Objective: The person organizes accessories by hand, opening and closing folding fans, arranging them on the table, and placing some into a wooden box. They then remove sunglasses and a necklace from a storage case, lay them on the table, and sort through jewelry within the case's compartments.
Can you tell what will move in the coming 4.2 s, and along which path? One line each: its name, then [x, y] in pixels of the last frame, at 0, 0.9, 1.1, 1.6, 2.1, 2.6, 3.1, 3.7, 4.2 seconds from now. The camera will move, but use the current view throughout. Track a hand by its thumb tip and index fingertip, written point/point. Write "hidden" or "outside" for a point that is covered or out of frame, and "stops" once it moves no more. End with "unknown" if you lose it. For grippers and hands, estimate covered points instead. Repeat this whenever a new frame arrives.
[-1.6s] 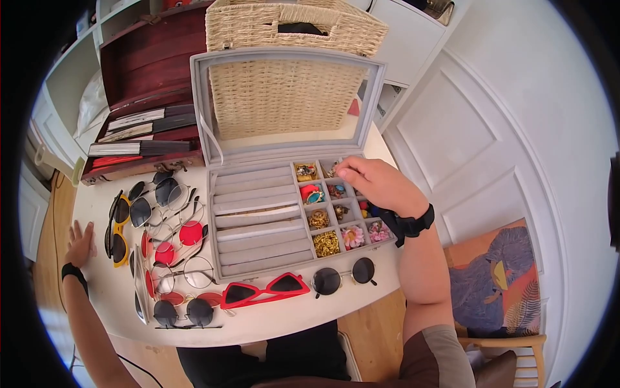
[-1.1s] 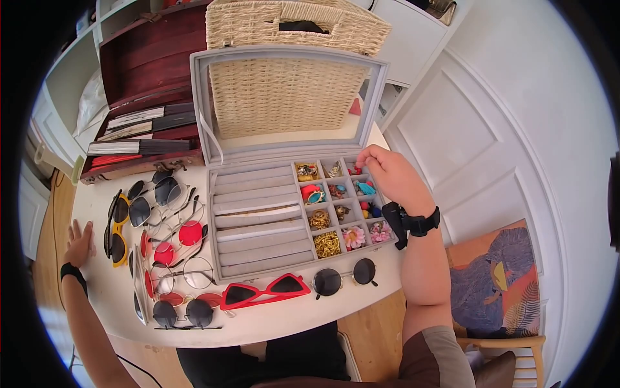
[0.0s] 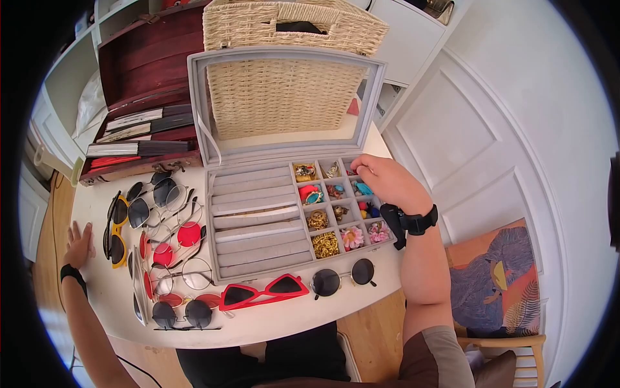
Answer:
left hand: [91, 233]/[81, 222] [88, 233]/[81, 222] [91, 238]/[84, 224] [93, 224]/[75, 223] [94, 225]/[76, 221] [95, 226]/[77, 221] [93, 225]/[75, 223] [102, 223]/[101, 220] [114, 228]/[110, 216]
right hand: [362, 168]/[357, 167] [365, 166]/[358, 162] [372, 153]/[370, 153] [390, 139]/[392, 149] [402, 149]/[397, 158] [402, 143]/[395, 153] [399, 143]/[391, 153] stops

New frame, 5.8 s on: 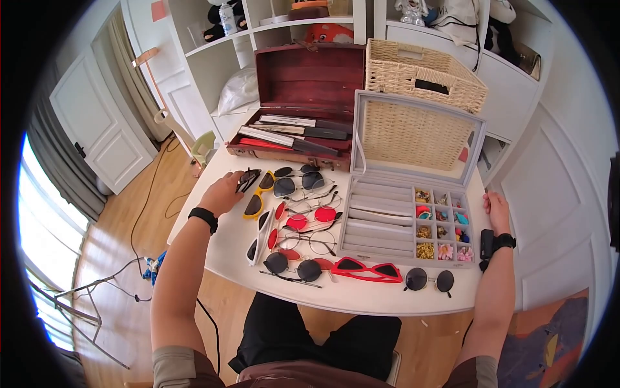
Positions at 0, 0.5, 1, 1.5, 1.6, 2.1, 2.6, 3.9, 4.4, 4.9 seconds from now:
black folded sunglasses: [247, 180] [245, 181] [242, 184] [228, 188] stops
yellow-framed sunglasses: [260, 194] [260, 194] [260, 194] [262, 190] [261, 190] [257, 190] [238, 182] [247, 209] [250, 215] [259, 241]
left hand: [240, 195]/[241, 175] [234, 197]/[240, 176] [235, 198]/[239, 178] [263, 202]/[258, 185] [260, 203]/[258, 183] [248, 208]/[246, 191] [223, 195]/[226, 181] [233, 222]/[228, 207] [233, 223]/[228, 212] [238, 233]/[228, 231]

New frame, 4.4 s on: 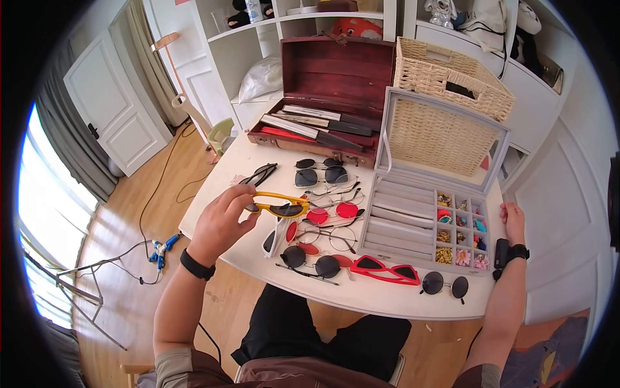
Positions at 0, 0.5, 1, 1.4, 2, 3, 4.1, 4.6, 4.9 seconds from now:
yellow-framed sunglasses: [272, 206] [282, 233] [255, 189] [259, 195] [273, 188] hidden [266, 194] stops
clear-lens thin wire glasses: [330, 187] [330, 187] [330, 187] [330, 187] [330, 187] [330, 187] [340, 171] [337, 150] [327, 134]
left hand: [252, 213]/[249, 201] [259, 224]/[250, 221] [247, 209]/[239, 194] [251, 211]/[244, 198] [267, 184]/[267, 184] [299, 190]/[298, 181] [328, 182]/[324, 180] [328, 163]/[322, 159] [321, 150]/[316, 144]

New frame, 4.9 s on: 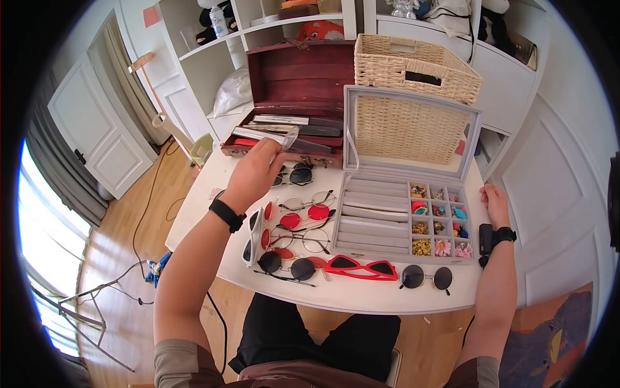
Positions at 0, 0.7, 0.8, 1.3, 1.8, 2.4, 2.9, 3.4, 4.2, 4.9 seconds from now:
clear-lens thin wire glasses: [289, 140] [300, 128] [304, 115] [375, 200] [370, 210] [372, 210] [377, 212] [311, 181] [308, 186] [302, 188]
left hand: [283, 156]/[278, 152] [296, 150]/[293, 149] [306, 140]/[304, 140] [364, 209]/[359, 203] [352, 222]/[354, 208] [347, 218]/[355, 209] [353, 221]/[359, 213] [289, 194]/[294, 185] [293, 197]/[298, 187] [356, 208]/[364, 202]

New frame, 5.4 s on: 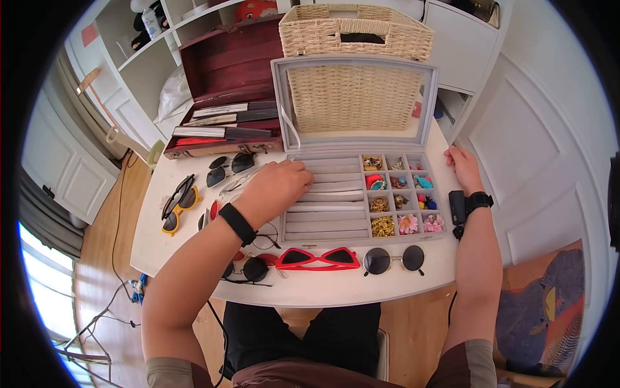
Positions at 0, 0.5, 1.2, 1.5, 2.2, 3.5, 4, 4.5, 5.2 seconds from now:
grey padded ring roll: [329, 196] [329, 196] [338, 195] stops
left hand: [304, 189]/[305, 184] [311, 188]/[310, 184] [322, 199]/[324, 196] [319, 197]/[324, 195] [315, 197]/[325, 191] [321, 196]/[329, 190] [323, 199]/[331, 190] stops

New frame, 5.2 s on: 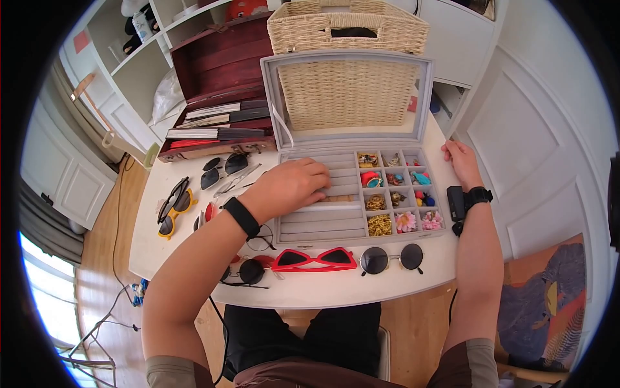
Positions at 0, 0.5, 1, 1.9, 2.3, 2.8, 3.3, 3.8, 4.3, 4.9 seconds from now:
left hand: [321, 196]/[326, 185] [313, 207]/[313, 201] [313, 208]/[313, 202] [313, 210]/[316, 204] [315, 208]/[320, 194] [321, 192]/[326, 169] [318, 188]/[323, 165] [319, 198]/[328, 182] [324, 200]/[329, 190] [325, 201]/[328, 191]

